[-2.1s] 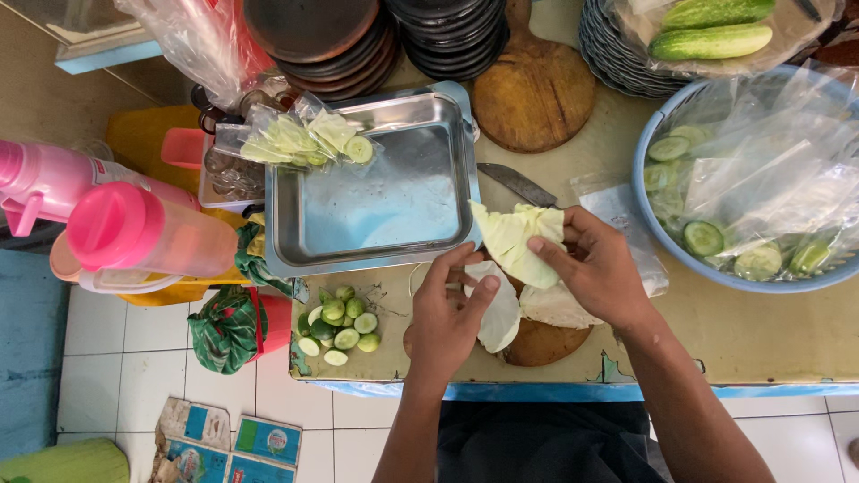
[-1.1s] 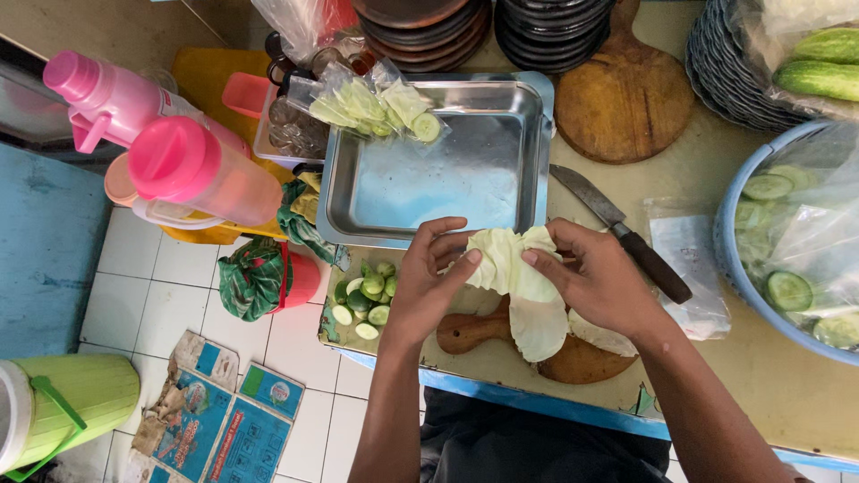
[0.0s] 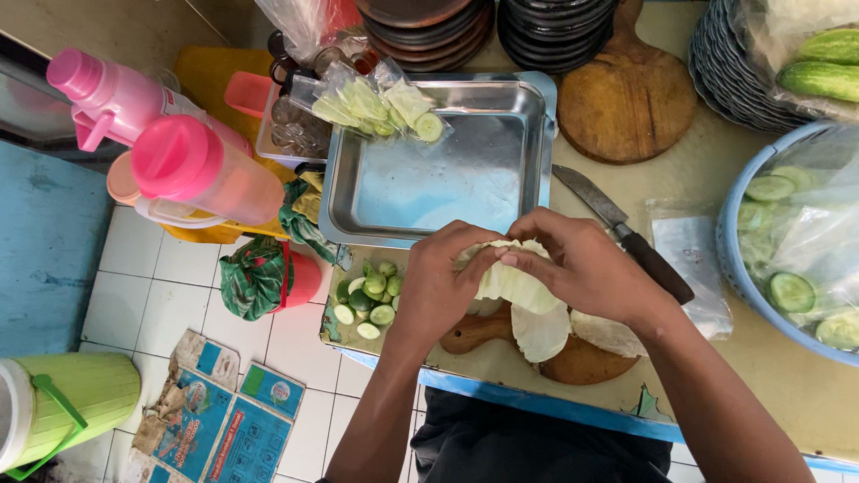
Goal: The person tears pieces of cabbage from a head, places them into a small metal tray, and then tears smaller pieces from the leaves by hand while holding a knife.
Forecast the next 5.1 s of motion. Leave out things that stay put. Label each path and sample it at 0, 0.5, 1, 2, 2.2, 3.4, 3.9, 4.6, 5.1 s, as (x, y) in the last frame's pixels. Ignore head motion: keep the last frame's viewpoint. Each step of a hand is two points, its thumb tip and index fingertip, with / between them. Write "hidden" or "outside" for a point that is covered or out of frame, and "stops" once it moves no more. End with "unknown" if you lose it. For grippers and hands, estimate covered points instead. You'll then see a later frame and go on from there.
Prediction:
pale green cabbage leaf: (510, 272) (502, 280) (517, 305) (552, 251) (553, 258) (628, 270) (857, 326) outside outside
small torn cabbage piece: hidden (464, 241) (438, 239) hidden hidden hidden hidden (560, 268) (560, 268)
small clear bag with cucumber slice: hidden hidden hidden hidden hidden hidden hidden outside (768, 171)
left hand: (501, 249)/(502, 234) (485, 233)/(480, 238) (450, 220)/(449, 224) (540, 279)/(541, 262) (537, 292)/(539, 278) (638, 282)/(630, 264) outside outside (778, 157)/(789, 153)
right hand: (504, 261)/(510, 243) (494, 266)/(494, 244) (531, 288)/(508, 272) (556, 254)/(535, 248) (564, 267)/(538, 238) (634, 281)/(633, 268) outside outside outside

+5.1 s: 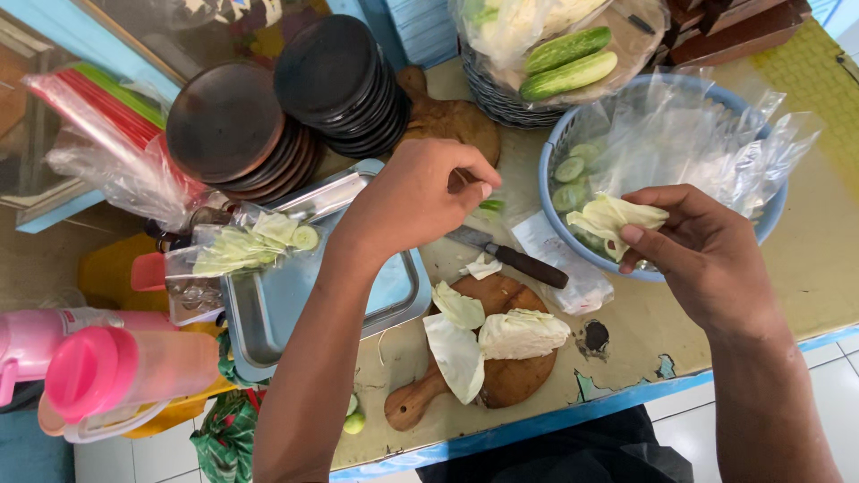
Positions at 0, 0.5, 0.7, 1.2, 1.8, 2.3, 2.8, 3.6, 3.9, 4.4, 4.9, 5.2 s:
pale green cabbage leaf: (612, 220) (484, 232) (439, 242) (426, 247) (425, 261) (420, 269) (415, 264) (413, 276) (417, 273) (417, 267) stops
small clear bag with cucumber slice: (489, 199) (451, 261) (445, 267) (431, 269) (428, 272) (426, 274) (416, 276) stops
left hand: (486, 188)/(495, 181) (438, 238)/(423, 226) (425, 254)/(420, 235) (413, 262)/(409, 248) (412, 266)/(403, 250) (404, 266)/(401, 251) (406, 270)/(404, 252) (405, 274)/(401, 256) (399, 280)/(406, 272) (398, 286)/(398, 281) (404, 285)/(407, 277) (403, 286)/(400, 279)
right hand: (633, 232)/(628, 207) (496, 242)/(491, 219) (448, 252)/(440, 234) (443, 255)/(429, 238) (437, 271)/(422, 248) (432, 278)/(420, 254) (437, 268)/(414, 250) (429, 276)/(411, 260) (435, 268)/(411, 257) (431, 265)/(411, 249) (428, 270)/(409, 257) (424, 266)/(407, 247)

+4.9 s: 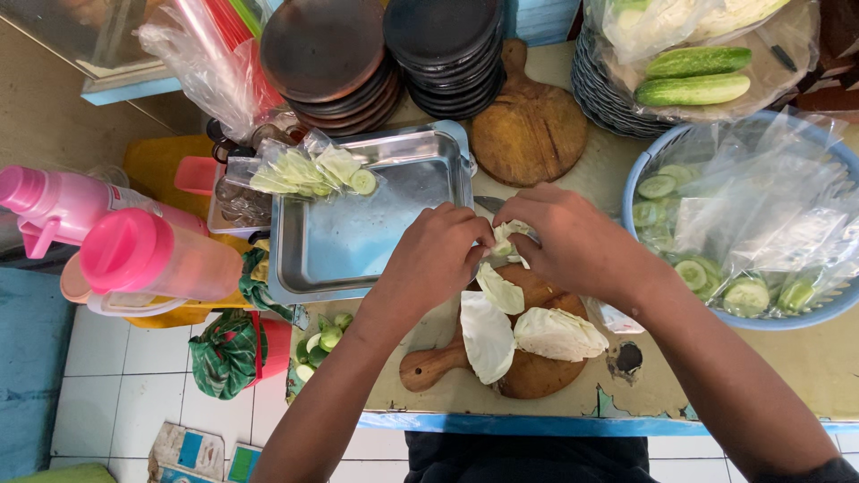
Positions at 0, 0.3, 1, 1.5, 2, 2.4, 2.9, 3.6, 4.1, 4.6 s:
pale green cabbage leaf: (507, 239) (502, 236) (493, 245) (488, 250) (487, 252) (496, 238) (477, 240) (453, 233) (423, 193) (335, 171)
small clear bag with cucumber slice: (499, 248) (498, 248) (493, 249) (487, 253) (488, 255) (499, 247) (480, 245) (457, 232) (428, 194) (337, 173)
left hand: (480, 254)/(487, 246) (479, 254)/(479, 246) (470, 247)/(467, 239) (468, 244)/(472, 240) (470, 246)/(471, 237) (516, 258)/(493, 236) (482, 259)/(484, 254) (370, 202)/(358, 192) (314, 146)/(305, 146) (308, 155)/(300, 158)
right hand: (517, 244)/(502, 225) (509, 240)/(497, 216) (504, 241)/(489, 231) (497, 266)/(491, 240) (497, 260)/(493, 245) (503, 245)/(491, 227) (496, 270)/(493, 245) (463, 256)/(465, 252) (424, 218)/(434, 202) (352, 195)/(359, 157)

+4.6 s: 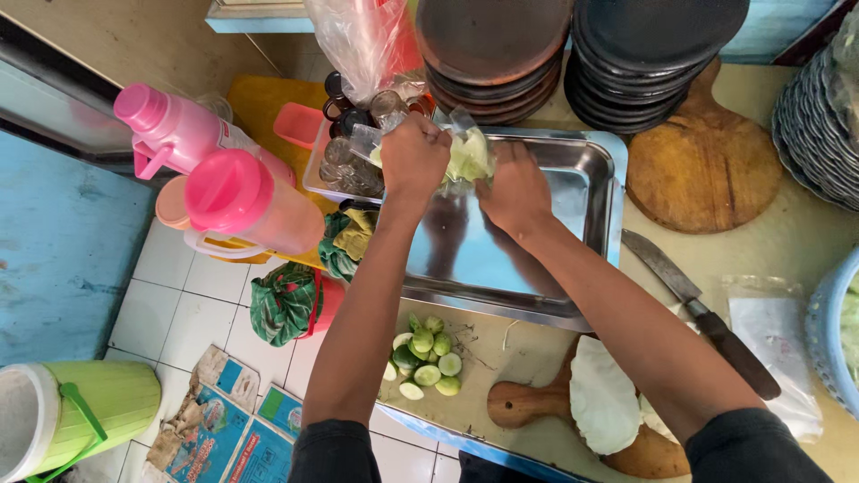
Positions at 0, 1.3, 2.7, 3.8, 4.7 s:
white cabbage leaf: (604, 396) (604, 396) (616, 384) (604, 381) (655, 383)
cabbage wedge: (658, 419) (658, 419) hidden (753, 421) (781, 371)
dark brown wooden paddle cutting board: (631, 427) (631, 427) (631, 427) (650, 410) (671, 368)
knife with dark handle: (695, 307) (695, 307) (695, 307) (695, 307) (729, 295)
left hand: (444, 132)/(433, 134) (560, 353)/(549, 340) (612, 387)/(597, 369) (590, 441)/(582, 394) (668, 457)/(656, 416)
right hand: (477, 187)/(498, 147) (616, 232)/(632, 210) (674, 414)/(688, 388) (711, 413)/(761, 392) (758, 357)/(781, 319)

